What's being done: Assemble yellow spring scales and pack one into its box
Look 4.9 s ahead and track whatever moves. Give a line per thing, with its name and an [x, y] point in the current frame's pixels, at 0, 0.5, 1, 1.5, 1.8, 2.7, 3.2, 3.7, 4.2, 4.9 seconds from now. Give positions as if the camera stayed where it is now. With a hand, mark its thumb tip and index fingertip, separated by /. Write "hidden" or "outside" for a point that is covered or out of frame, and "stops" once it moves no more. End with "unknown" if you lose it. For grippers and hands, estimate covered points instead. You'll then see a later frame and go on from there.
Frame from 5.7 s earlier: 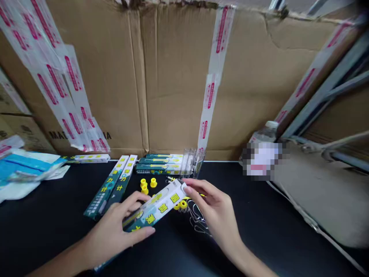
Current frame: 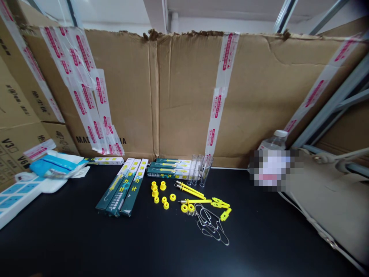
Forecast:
yellow rod with metal spring: [189, 192] [189, 192] [189, 192] [189, 192] [189, 192] [192, 189] [216, 184] [207, 195] [202, 205] [204, 215]
yellow ring cap: [184, 208] [184, 208] [184, 208] [184, 208] [184, 208] [184, 208] [185, 210] [177, 221] [180, 221] [181, 225]

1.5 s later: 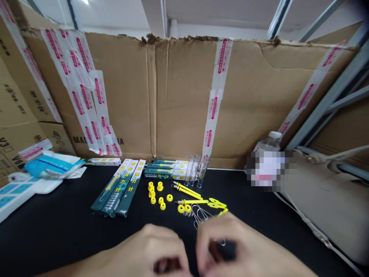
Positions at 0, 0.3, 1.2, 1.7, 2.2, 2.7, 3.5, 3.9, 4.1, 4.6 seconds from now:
yellow rod with metal spring: [186, 192] [186, 192] [189, 190] [213, 184] [204, 195] [199, 205] [201, 215] [194, 216] [194, 219] [193, 225]
yellow ring cap: [181, 209] [181, 209] [181, 209] [182, 210] [174, 220] [176, 221] [177, 224] [177, 228] [179, 229] [180, 233]
left hand: [180, 257]/[176, 262] [165, 221]/[154, 242] [175, 219]/[172, 222] [182, 213]/[183, 205] [177, 225]/[179, 219] [180, 229]/[182, 218] [181, 233]/[182, 223] [185, 239]/[179, 228] [185, 241]/[180, 226] [182, 241]/[177, 231]
right hand: [193, 245]/[195, 241] [204, 198]/[200, 199] [208, 196]/[204, 198] [215, 198]/[211, 192] [199, 213]/[199, 199] [185, 221]/[184, 215] [186, 221]/[181, 224] [179, 228]/[177, 226] [182, 226]/[176, 224] [179, 239]/[174, 234]

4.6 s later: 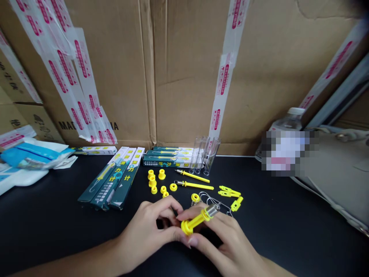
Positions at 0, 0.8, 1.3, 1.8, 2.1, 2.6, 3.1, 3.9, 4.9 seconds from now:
yellow rod with metal spring: [199, 219] [180, 194] [169, 197] [167, 200] [168, 204] [167, 206] [168, 210] [169, 208] [168, 204]
yellow ring cap: [187, 228] [180, 197] [173, 202] [171, 202] [172, 206] [171, 207] [172, 211] [173, 211] [171, 205]
metal wire hook: hidden hidden hidden hidden hidden hidden [235, 226] [238, 235] [212, 208]
left hand: [190, 239]/[183, 226] [183, 205]/[178, 203] [182, 209]/[171, 200] [183, 208]/[177, 201] [185, 212]/[178, 206] [184, 211]/[179, 214] [184, 216]/[179, 217] [185, 216]/[179, 217] [183, 214]/[180, 206]
right hand: [187, 238]/[180, 231] [208, 191]/[199, 181] [212, 212]/[210, 214] [222, 187]/[219, 191] [224, 191]/[221, 194] [223, 223]/[229, 223] [238, 210]/[220, 211] [253, 237]/[245, 247] [213, 206]/[216, 216]

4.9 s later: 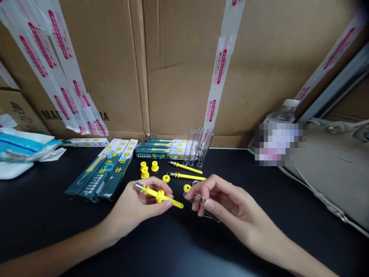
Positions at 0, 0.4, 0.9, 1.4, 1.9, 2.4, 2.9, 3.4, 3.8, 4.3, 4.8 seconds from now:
yellow ring cap: [160, 196] [159, 194] [153, 194] [156, 191] [156, 193] [156, 196] [156, 195] [156, 195] [156, 196] [155, 197] [157, 194]
metal wire hook: [201, 199] [195, 197] [189, 202] [190, 210] [187, 207] [190, 204] [186, 209] [191, 201] [190, 199] [186, 199] [192, 195]
left hand: [173, 204]/[170, 196] [171, 202]/[172, 191] [170, 201]/[163, 197] [173, 197]/[170, 193] [175, 199]/[168, 199] [175, 202]/[167, 201] [176, 200]/[168, 199] [175, 201]/[170, 194] [174, 201]/[168, 199] [174, 205]/[165, 201] [157, 181]/[160, 182]
right hand: [201, 196]/[204, 206] [197, 189]/[191, 186] [189, 201]/[188, 197] [187, 201]/[182, 198] [188, 206]/[191, 202] [190, 204]/[199, 204] [186, 209]/[190, 210] [194, 198]/[200, 190] [190, 197]/[188, 195] [178, 213]/[178, 208] [186, 206]/[188, 212]

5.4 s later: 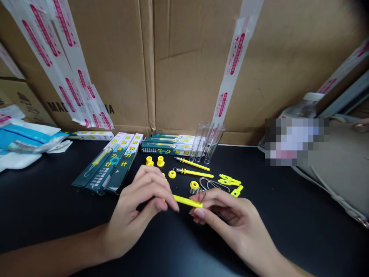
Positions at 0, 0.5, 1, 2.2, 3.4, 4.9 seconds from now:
yellow rod with metal spring: [176, 199] [176, 206] [165, 201] [160, 200] [162, 202] [167, 203]
metal wire hook: [201, 197] [192, 199] [185, 200] [179, 204] [180, 205] [183, 208]
left hand: [176, 202]/[175, 211] [188, 213]/[193, 194] [181, 205]/[185, 201] [174, 201]/[177, 209] [177, 206]/[178, 211] [183, 225]/[182, 208]
right hand: [193, 211]/[195, 212] [190, 210]/[189, 200] [186, 214]/[191, 210] [184, 204]/[183, 212] [183, 213]/[189, 219] [187, 208]/[193, 222]

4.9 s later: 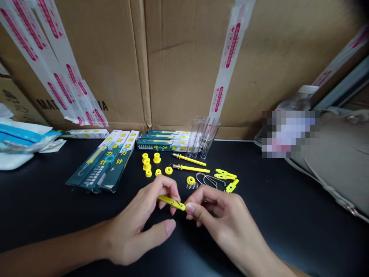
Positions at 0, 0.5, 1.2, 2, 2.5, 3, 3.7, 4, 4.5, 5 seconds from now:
yellow rod with metal spring: [163, 199] [164, 205] [163, 204] [163, 214] [167, 213] [162, 205] [165, 209] [164, 203] [164, 206] [165, 212]
metal wire hook: [178, 203] [169, 208] [166, 207] [165, 212] [167, 210] [168, 205] [164, 203] [162, 198] [164, 204] [165, 211]
left hand: [178, 220]/[177, 203] [173, 181]/[170, 202] [167, 181]/[165, 197] [171, 188]/[158, 196] [175, 199]/[160, 197] [171, 200]/[158, 203] [165, 198]/[158, 204] [162, 190]/[158, 198] [164, 199]/[158, 199] [165, 203]/[154, 211]
right hand: [183, 203]/[188, 216] [178, 209]/[178, 225] [180, 209]/[176, 226] [169, 218]/[174, 233] [167, 222]/[178, 231] [170, 222]/[175, 232] [170, 217]/[175, 232] [168, 210]/[167, 231] [168, 207]/[161, 228] [170, 212]/[169, 235]

